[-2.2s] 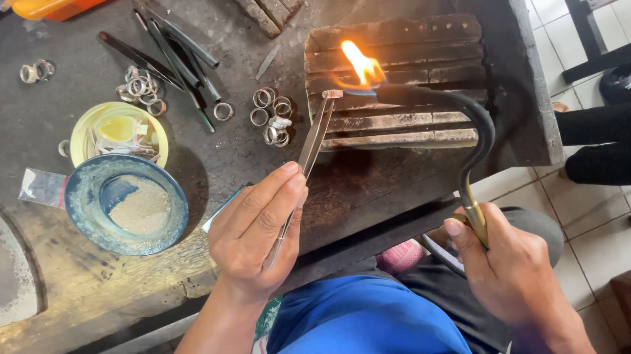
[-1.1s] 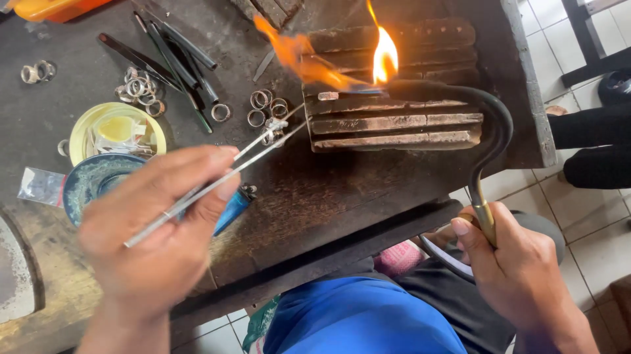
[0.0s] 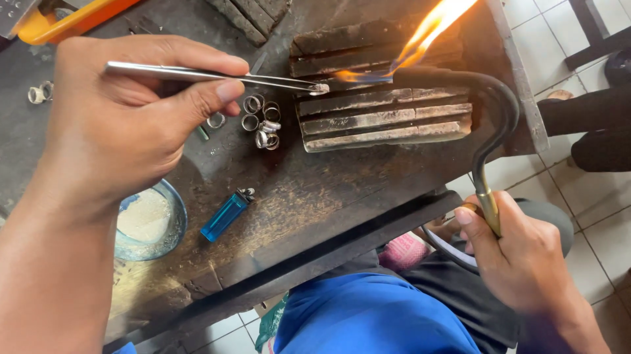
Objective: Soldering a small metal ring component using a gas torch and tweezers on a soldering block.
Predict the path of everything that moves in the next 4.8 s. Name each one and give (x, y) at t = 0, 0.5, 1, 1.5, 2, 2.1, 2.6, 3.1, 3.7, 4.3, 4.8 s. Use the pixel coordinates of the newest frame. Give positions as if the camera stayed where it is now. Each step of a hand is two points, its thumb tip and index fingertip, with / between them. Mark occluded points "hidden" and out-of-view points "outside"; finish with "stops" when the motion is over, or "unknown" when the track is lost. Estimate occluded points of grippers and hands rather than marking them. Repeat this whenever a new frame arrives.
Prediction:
metal tweezers: (215, 78) (269, 111) (280, 112) (222, 170) (284, 228) (283, 228) (316, 199) (325, 191) (321, 190) (305, 194) (314, 192)
gas torch with curved neck and brass handle: (501, 136) (515, 138) (521, 142) (519, 152) (486, 158) (481, 162) (497, 161) (496, 161) (494, 163) (505, 163) (508, 162)
small silver ring: (319, 89) (357, 109) stops
left hand: (246, 84)/(237, 69) (282, 116)/(283, 105) (294, 117)/(296, 107) (235, 169)/(222, 150) (283, 237)/(274, 229) (285, 238)/(275, 230) (319, 207)/(313, 198) (329, 203)/(321, 193) (322, 202)/(315, 190) (309, 204)/(300, 193) (317, 204)/(308, 192)
right hand: (467, 217)/(471, 214) (476, 217)/(477, 222) (479, 221)/(481, 225) (481, 233)/(484, 236) (466, 231)/(472, 240) (465, 237)/(471, 241) (466, 240)/(472, 241) (467, 239)/(471, 239) (466, 239)/(471, 240) (468, 241)/(472, 241) (471, 240)/(474, 241)

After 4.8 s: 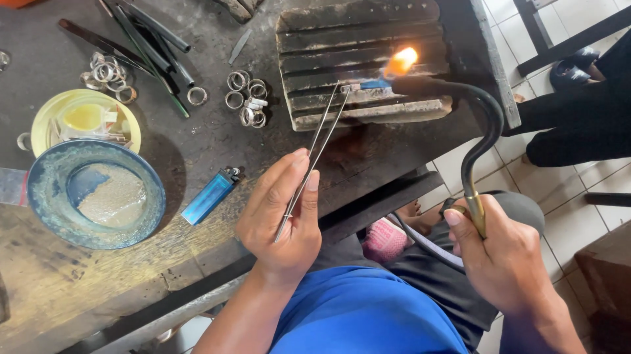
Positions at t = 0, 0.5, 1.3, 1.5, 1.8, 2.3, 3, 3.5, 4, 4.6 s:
metal tweezers: (310, 162) (297, 164) (307, 162) (307, 162) (296, 165) (277, 181) stops
gas torch with curved neck and brass handle: (487, 140) (487, 145) (488, 143) (487, 142) (475, 147) (497, 146) (478, 148) (503, 146) (480, 148) (484, 148)
left hand: (313, 175)/(305, 162) (300, 177)/(292, 164) (311, 175)/(303, 161) (311, 175)/(303, 162) (299, 179)/(291, 168) (281, 195)/(271, 186) (273, 195)/(263, 185) stops
right hand: (455, 215)/(458, 218) (455, 218)/(458, 220) (457, 216)/(460, 216) (457, 215)/(459, 219) (453, 222)/(456, 220) (467, 221)/(473, 213) (468, 229)/(486, 217) (480, 230)/(489, 235) (482, 231)/(502, 228) (483, 232)/(501, 229)

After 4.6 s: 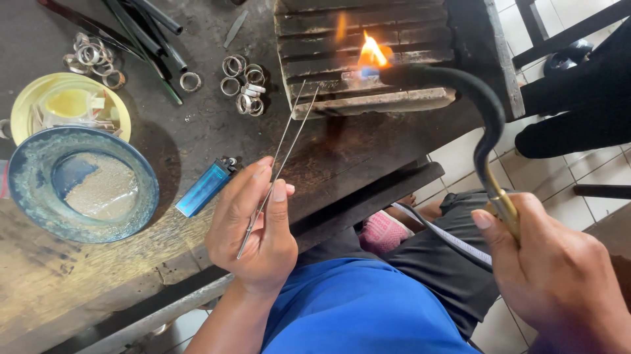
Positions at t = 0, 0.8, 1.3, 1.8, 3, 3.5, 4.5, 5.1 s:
metal tweezers: (275, 172) (280, 168) (281, 172) (309, 166) (336, 119) (347, 123) (335, 127) (309, 147)
gas torch with curved neck and brass handle: (490, 138) (515, 134) (496, 136) (507, 135) (534, 112) (523, 114) (501, 115) (502, 109)
small silver ring: (352, 76) (352, 76) (352, 76) (352, 76) (351, 46) (353, 51) (353, 52) (350, 55)
left hand: (278, 184)/(268, 174) (279, 182)/(271, 174) (284, 181)/(277, 173) (312, 176)/(306, 161) (326, 135)/(342, 116) (340, 142)/(355, 126) (329, 144)/(343, 125) (311, 162)/(310, 149)
right hand: (487, 223)/(505, 221) (490, 223)/(499, 224) (491, 220)/(513, 221) (482, 216)/(490, 218) (493, 195)/(496, 202) (488, 193)/(492, 200) (478, 190)/(482, 198) (487, 189)/(510, 196)

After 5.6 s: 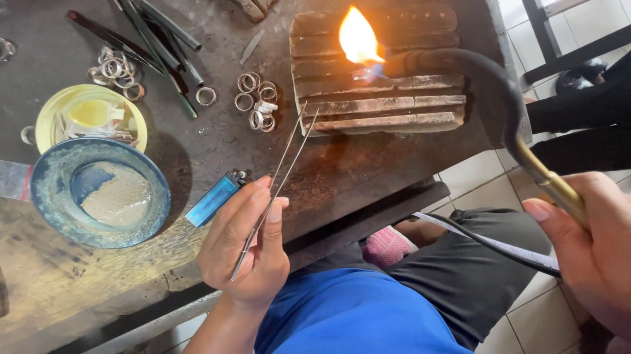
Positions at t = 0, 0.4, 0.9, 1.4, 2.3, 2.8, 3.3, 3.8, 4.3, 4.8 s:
gas torch with curved neck and brass handle: (513, 128) (514, 112) (518, 129) (518, 131) (490, 133) (523, 119) (536, 130) (520, 138) (477, 142) (479, 124)
right hand: (534, 205)/(545, 201) (525, 192)/(540, 200) (503, 214)/(513, 228) (500, 217)/(508, 226) (519, 209)/(533, 199) (524, 204)/(536, 205) (509, 213)/(510, 216) (521, 212)/(535, 207) (546, 205)/(569, 196) (537, 190)/(562, 193)

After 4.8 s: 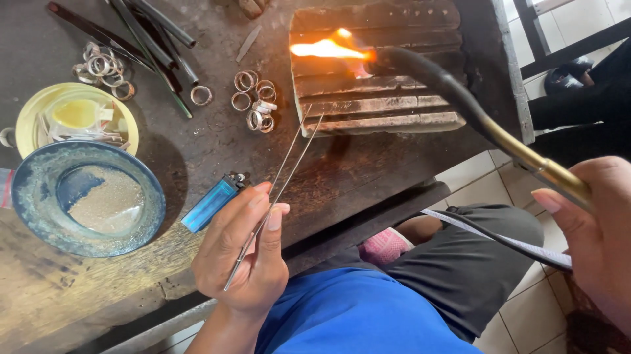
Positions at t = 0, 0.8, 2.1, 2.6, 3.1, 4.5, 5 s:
gas torch with curved neck and brass handle: (483, 124) (522, 132) (537, 120) (487, 135) (540, 122) stops
right hand: (542, 191)/(566, 193) (517, 213)/(526, 216) (538, 203)/(548, 206) (517, 209)/(529, 207) (531, 210)/(541, 209) (531, 207)/(544, 208) (533, 215)/(545, 218)

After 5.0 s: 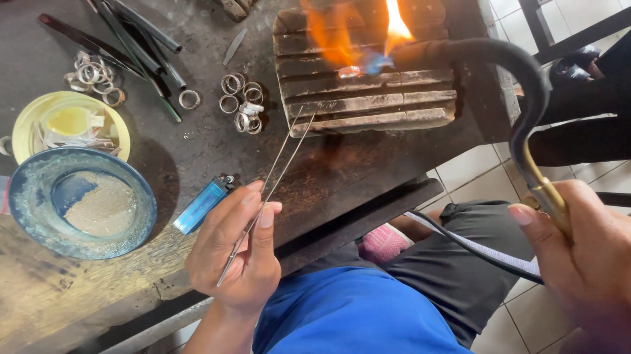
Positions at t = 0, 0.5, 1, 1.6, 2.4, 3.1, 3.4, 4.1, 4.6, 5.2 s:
metal tweezers: (262, 198) (260, 199) (260, 199) (259, 199) (258, 200) (265, 192) (268, 193) (328, 157) (331, 145) (327, 144)
gas torch with curved neck and brass handle: (527, 116) (498, 129) (470, 138) (435, 149) (523, 106) (507, 109) (475, 114) (570, 118) (496, 118) (497, 118)
left hand: (265, 207)/(256, 201) (262, 208)/(253, 202) (264, 208)/(255, 201) (263, 208)/(251, 203) (261, 211)/(248, 202) (266, 210)/(253, 196) (270, 208)/(257, 197) (330, 170)/(325, 160) (333, 160)/(329, 146) (329, 157)/(326, 144)
right hand: (521, 209)/(535, 212) (533, 207)/(550, 193) (523, 213)/(544, 203) (517, 202)/(537, 208) (523, 196)/(533, 200) (483, 193)/(485, 203) (471, 193)/(478, 207) (508, 170)/(498, 193) (463, 192)/(463, 198) (463, 191)/(463, 197)

